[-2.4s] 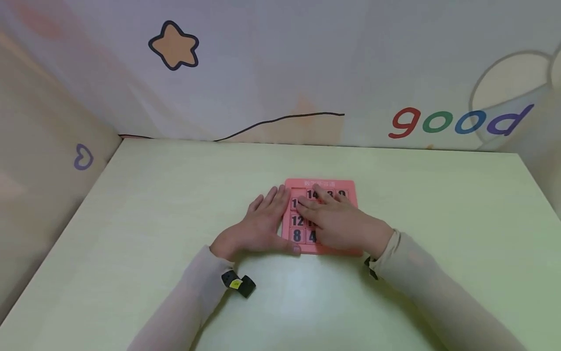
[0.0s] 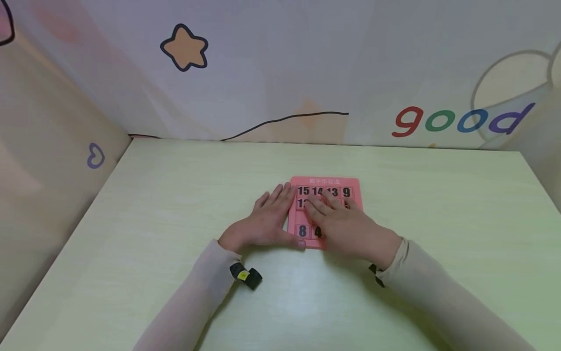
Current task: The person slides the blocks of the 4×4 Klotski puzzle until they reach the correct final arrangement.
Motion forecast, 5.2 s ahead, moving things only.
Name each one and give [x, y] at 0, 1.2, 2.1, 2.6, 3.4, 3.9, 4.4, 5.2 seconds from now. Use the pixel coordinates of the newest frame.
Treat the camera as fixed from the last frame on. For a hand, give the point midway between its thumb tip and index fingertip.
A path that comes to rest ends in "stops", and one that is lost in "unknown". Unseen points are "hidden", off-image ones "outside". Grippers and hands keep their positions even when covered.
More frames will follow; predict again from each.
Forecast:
pink number 8 tile: [302, 231] [304, 217] stops
pink number 4 tile: [318, 232] hidden [304, 230] stops
right hand: [313, 219] [320, 232] [317, 244] [333, 242] [328, 244] [335, 249] [329, 253] [348, 230]

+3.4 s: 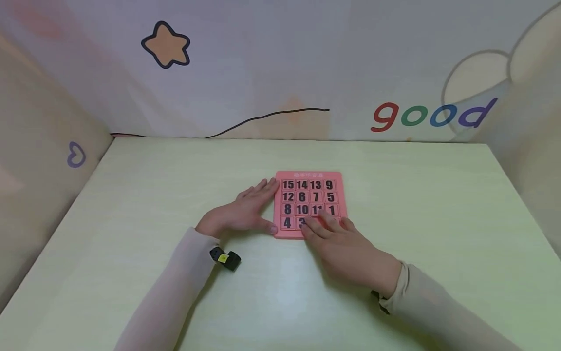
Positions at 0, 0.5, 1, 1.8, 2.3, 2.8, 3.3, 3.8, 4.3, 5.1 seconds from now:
pink number 1 tile: [331, 211] [331, 211] [331, 211] [333, 211] [334, 218] [334, 218] [334, 221] stops
pink number 5 tile: [330, 197] [330, 197] [330, 197] [330, 197] [330, 197] [330, 197] [330, 197] [331, 198] [332, 210] hidden
right hand: [312, 235] [318, 240] [312, 244] [330, 222] [331, 228] [335, 231] [330, 229] [328, 214] [330, 227] [322, 207]

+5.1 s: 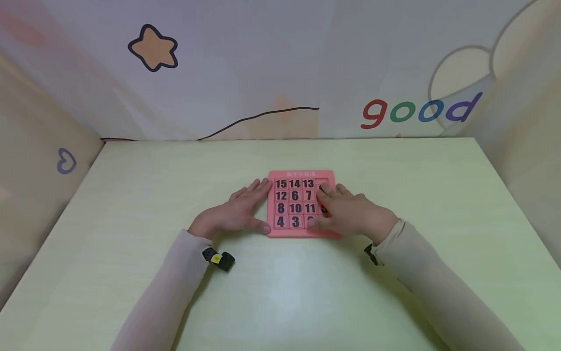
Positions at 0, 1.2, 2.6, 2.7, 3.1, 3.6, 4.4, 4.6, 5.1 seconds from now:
pink number 15 tile: [280, 184] [280, 184] [280, 184] [281, 184] [283, 184] [294, 183] stops
pink number 13 tile: [309, 183] [321, 183] stops
right hand: [314, 205] [316, 199] [289, 195] [287, 196] [291, 196] [304, 196] [284, 209] [285, 204] [285, 203]

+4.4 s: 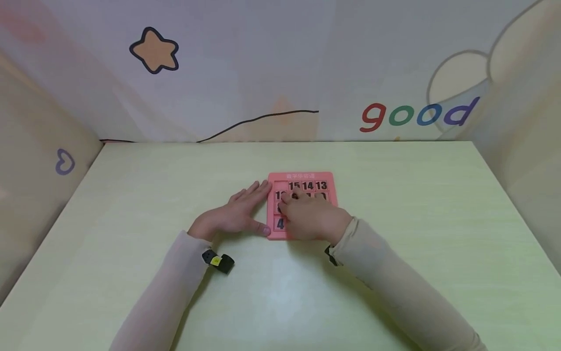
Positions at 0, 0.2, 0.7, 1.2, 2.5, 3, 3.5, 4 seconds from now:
pink number 4 tile: [280, 223] [280, 223] [280, 223] [281, 223] [281, 209] stops
pink number 3 tile: hidden hidden hidden hidden hidden [295, 223] [280, 222] [280, 223]
right hand: [284, 211] [285, 206] [285, 206] [281, 227] [283, 224] [301, 235] [286, 238] [310, 233]

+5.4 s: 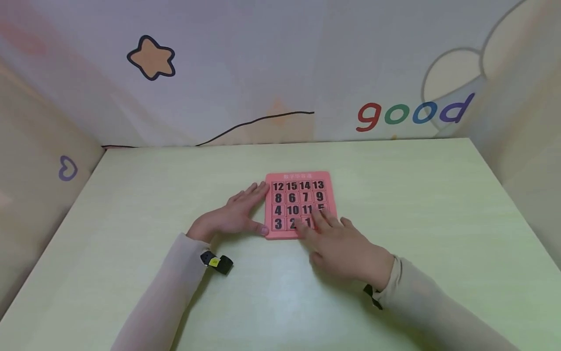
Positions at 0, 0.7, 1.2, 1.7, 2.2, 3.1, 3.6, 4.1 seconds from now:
pink number 5 tile: [321, 209] [322, 222] stops
pink number 9 tile: [320, 197] [320, 197] [320, 196] [321, 209] hidden hidden hidden hidden
pink number 14 tile: [305, 185] [305, 185] [305, 185] [305, 185] [305, 185] [306, 185] [318, 185] hidden
right hand: [304, 233] [318, 235] [316, 211] [318, 226] [312, 197] [299, 198] [315, 204] [300, 197]

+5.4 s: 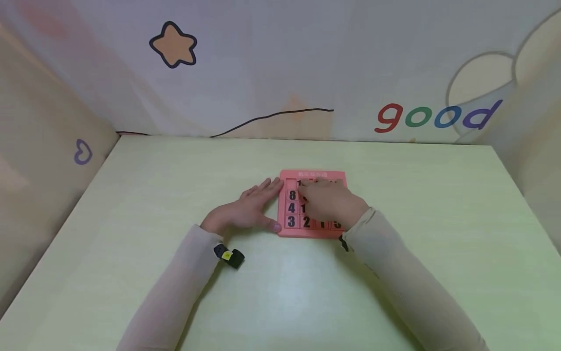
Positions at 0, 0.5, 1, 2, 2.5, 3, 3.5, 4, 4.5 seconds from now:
pink number 8 tile: [292, 195] [291, 196] [291, 192] [292, 182] stops
pink number 4 tile: [292, 208] [292, 208] [292, 208] [292, 199] [292, 193] stops
pink number 3 tile: [291, 221] [291, 221] [291, 221] [291, 221] [291, 221] [292, 207] stops
pink number 2 tile: [307, 222] hidden hidden hidden hidden hidden [306, 219] [292, 218] [293, 218]
right hand: [304, 195] [291, 202] [291, 202] [293, 213] [292, 218] [291, 222] [304, 230] [289, 240] [316, 235]

